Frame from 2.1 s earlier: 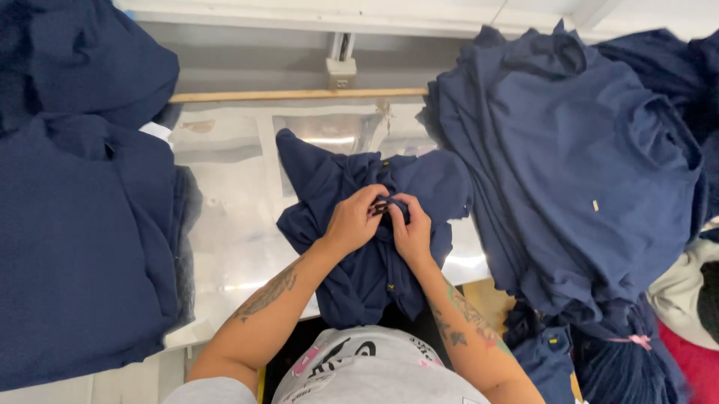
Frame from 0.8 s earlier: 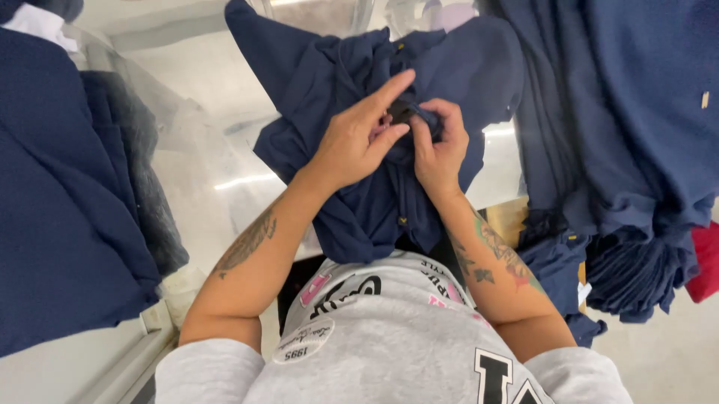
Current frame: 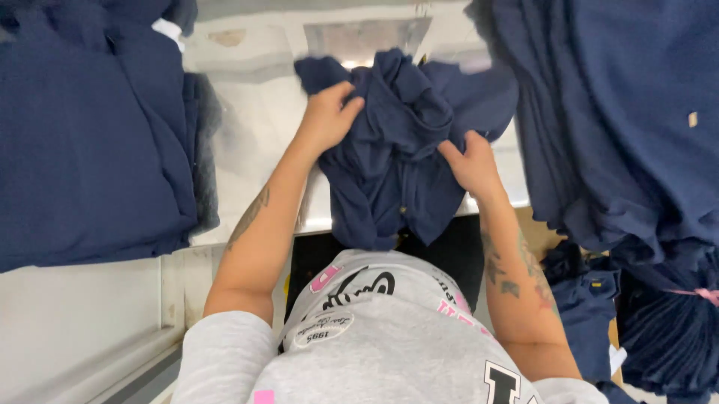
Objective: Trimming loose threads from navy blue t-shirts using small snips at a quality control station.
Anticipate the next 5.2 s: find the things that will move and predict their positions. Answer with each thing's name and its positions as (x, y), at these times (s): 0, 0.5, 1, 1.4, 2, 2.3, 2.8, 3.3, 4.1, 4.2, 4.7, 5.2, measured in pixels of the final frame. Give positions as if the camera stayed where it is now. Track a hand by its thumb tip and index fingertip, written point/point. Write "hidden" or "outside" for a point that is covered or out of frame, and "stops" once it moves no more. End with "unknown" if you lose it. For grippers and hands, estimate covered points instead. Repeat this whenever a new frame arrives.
navy blue t-shirt: (399, 146) (415, 132) (390, 120) (367, 119) (377, 97) (371, 106) (365, 104) (355, 101) (371, 85) (379, 86) (368, 84) (357, 81)
small thread snips: hidden hidden (328, 131) (247, 53) (213, 111) (197, 137) (214, 165) (229, 198) (231, 175) (240, 168) (204, 159) (283, 157)
right hand: (449, 141)/(458, 144) (560, 146)/(545, 136) (428, 210)/(441, 210) (476, 136)/(474, 117) (561, 95)/(573, 64) (537, 140)/(551, 110) (525, 194)/(530, 143) (524, 188)/(523, 160) (518, 163)/(533, 140) (526, 154)/(554, 156) (532, 146)/(555, 145) (504, 131)/(507, 128)

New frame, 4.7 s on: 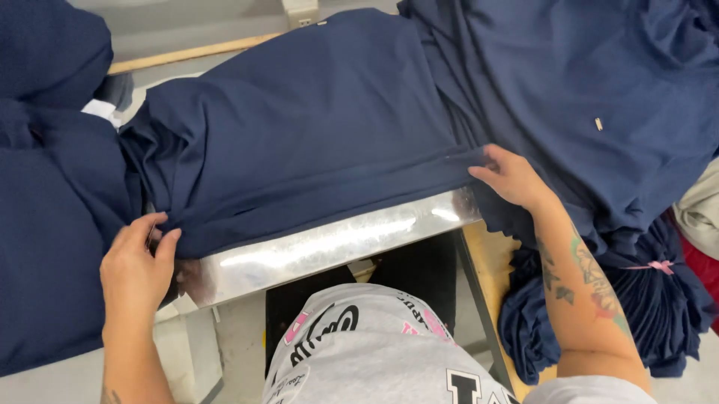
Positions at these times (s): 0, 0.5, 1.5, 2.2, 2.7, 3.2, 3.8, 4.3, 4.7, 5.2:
navy blue t-shirt: (309, 135) (302, 128) (297, 145) (290, 150) (286, 171) (266, 193) (285, 189) (289, 187) (280, 191) (281, 194)
small thread snips: (154, 235) (236, 220) (408, 190) (411, 200) hidden hidden (385, 186) (411, 168) (403, 169) (379, 175)
left hand: (174, 232)/(163, 219) (249, 223)/(253, 193) (416, 194)/(421, 178) (420, 199)/(425, 193) (311, 290)/(321, 273) outside (389, 192)/(394, 178) (422, 172)/(424, 155) (429, 166)/(428, 165) (472, 288)/(469, 284)
right hand: (474, 166)/(493, 161) (447, 154)/(449, 150) (451, 175)/(467, 175) (435, 193)/(452, 191) (407, 129)/(383, 133) (450, 86)/(439, 81) (445, 173)/(447, 178) (450, 194)/(461, 197) (456, 181)/(454, 186) (455, 177)/(453, 181)

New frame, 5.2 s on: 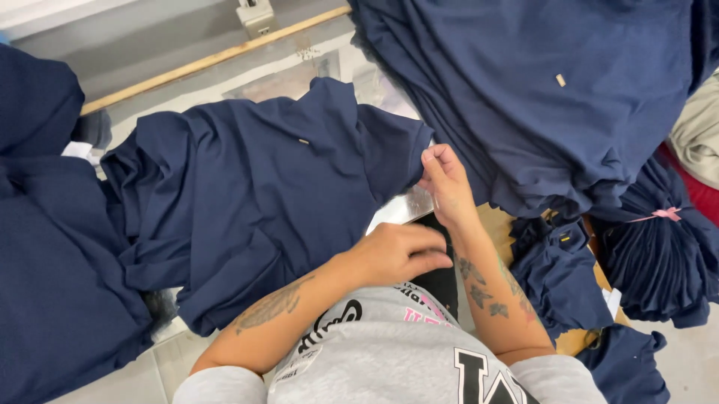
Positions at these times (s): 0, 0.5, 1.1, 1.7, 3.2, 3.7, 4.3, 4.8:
navy blue t-shirt: (258, 196) (255, 195) (250, 197) (246, 192) (323, 176) (322, 180) (328, 187) (314, 196)
small thread snips: (349, 163) (332, 171) (291, 166) (283, 167) hidden (245, 180) (248, 189) (287, 202)
left hand: (449, 258)/(447, 255) (356, 166)/(356, 168) (306, 155)/(305, 156) (299, 154)/(294, 165) (314, 191)/(311, 189) (265, 163)/(267, 170) (264, 171)/(260, 188) (291, 213)/(275, 183)
right hand: (427, 153)/(426, 158) (403, 177)/(400, 166) (415, 138)/(407, 142) (415, 132)/(402, 140) (348, 187)/(354, 170) (374, 137)/(366, 134) (376, 135)/(362, 126) (361, 144)/(346, 143)

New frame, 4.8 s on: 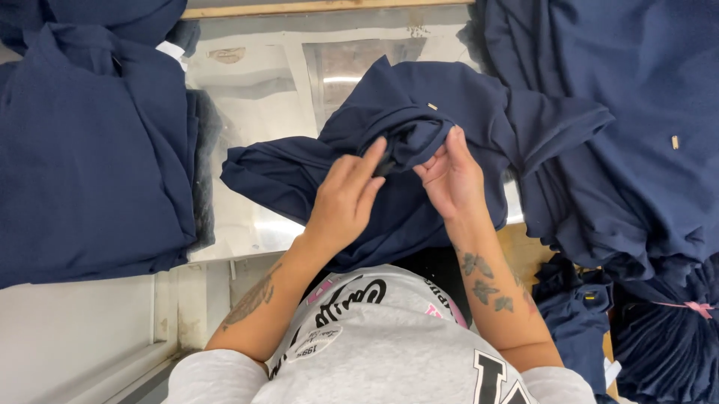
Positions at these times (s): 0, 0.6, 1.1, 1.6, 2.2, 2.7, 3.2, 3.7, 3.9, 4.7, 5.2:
navy blue t-shirt: (399, 168) (400, 164) (397, 150) (397, 156) (399, 161) (386, 126) (374, 133) (372, 132) (380, 135) (377, 163) (378, 164)
small thread snips: (382, 164) (378, 160) (272, 113) (256, 95) outside (161, 165) (321, 79) (337, 59) (342, 52) (359, 101) (377, 120)
left hand: (379, 177)/(381, 142) (386, 172)/(383, 140) (294, 102)/(277, 106) (286, 94)/(269, 75) outside (181, 170)/(171, 149) (316, 72)/(320, 56) (359, 59)/(345, 39) (338, 54)/(339, 41) (367, 105)/(359, 74) (389, 124)/(388, 107)
right hand: (454, 134)/(441, 128) (433, 139)/(426, 135) (514, 174)/(527, 171) (509, 163)/(494, 158) outside (563, 193)/(569, 176) (437, 124)/(452, 100) (417, 70)/(445, 55) (452, 83)/(452, 76) (442, 133)/(433, 130) (446, 129)/(436, 121)

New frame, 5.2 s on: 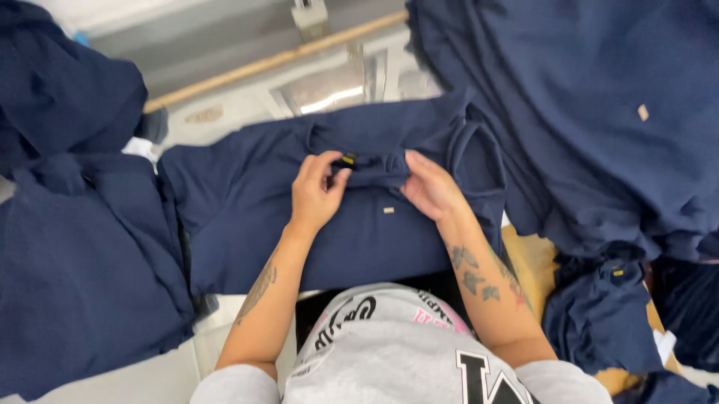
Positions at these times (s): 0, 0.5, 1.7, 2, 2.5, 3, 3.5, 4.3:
navy blue t-shirt: (348, 208) (338, 205) (327, 198) (322, 197) (321, 198) (323, 199) stops
small thread snips: (334, 169) (244, 188) (371, 169) (369, 179) (368, 185) (357, 181) (381, 177) (383, 176)
left hand: (347, 170)/(340, 156) (248, 162)/(288, 192) (386, 171)/(386, 161) (382, 174)/(378, 171) (378, 179)/(380, 176) (374, 178)/(370, 173) (382, 182)/(380, 173) (383, 180)/(384, 172)
right hand: (407, 157)/(395, 152) (409, 155)/(397, 154) (400, 159)/(386, 166) (397, 169)/(393, 176) (392, 176)/(391, 178) (394, 171)/(392, 174) stops

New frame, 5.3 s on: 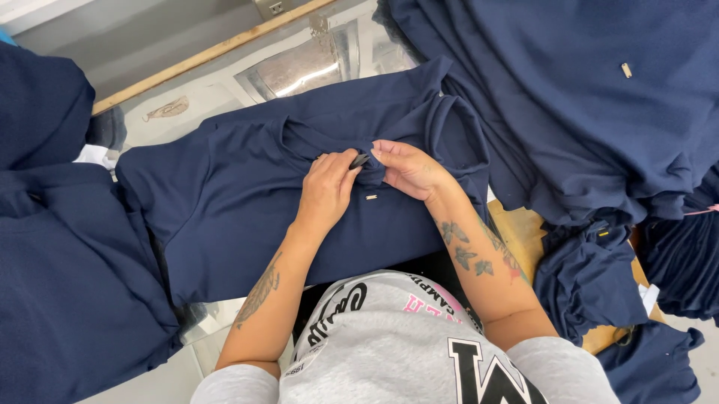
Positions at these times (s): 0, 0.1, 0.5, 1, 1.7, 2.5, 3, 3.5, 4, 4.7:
navy blue t-shirt: (301, 189) (301, 189) (308, 189) (313, 190) (308, 193) (312, 194) (324, 194) (322, 231) (311, 167) (316, 183)
small thread snips: (358, 160) (359, 161) (338, 152) (284, 130) (212, 144) (210, 155) (189, 268) (103, 270) outside (230, 125)
left hand: (358, 166)/(358, 154) (358, 166)/(359, 154) (345, 157)/(341, 143) (298, 135)/(275, 109) (242, 131)/(240, 140) (244, 146)/(242, 154) (216, 261)/(171, 250) (54, 232)/(41, 205) (59, 256)/(13, 249) (237, 121)/(239, 112)
right hand: (371, 152)/(368, 157) (370, 153)/(367, 157) (372, 153)/(365, 156) (373, 151)/(369, 157) (377, 142)/(365, 142) (388, 138)/(379, 140) (451, 211)/(496, 180) (536, 216)/(520, 184) (550, 200)/(548, 211) (371, 107)/(369, 89)

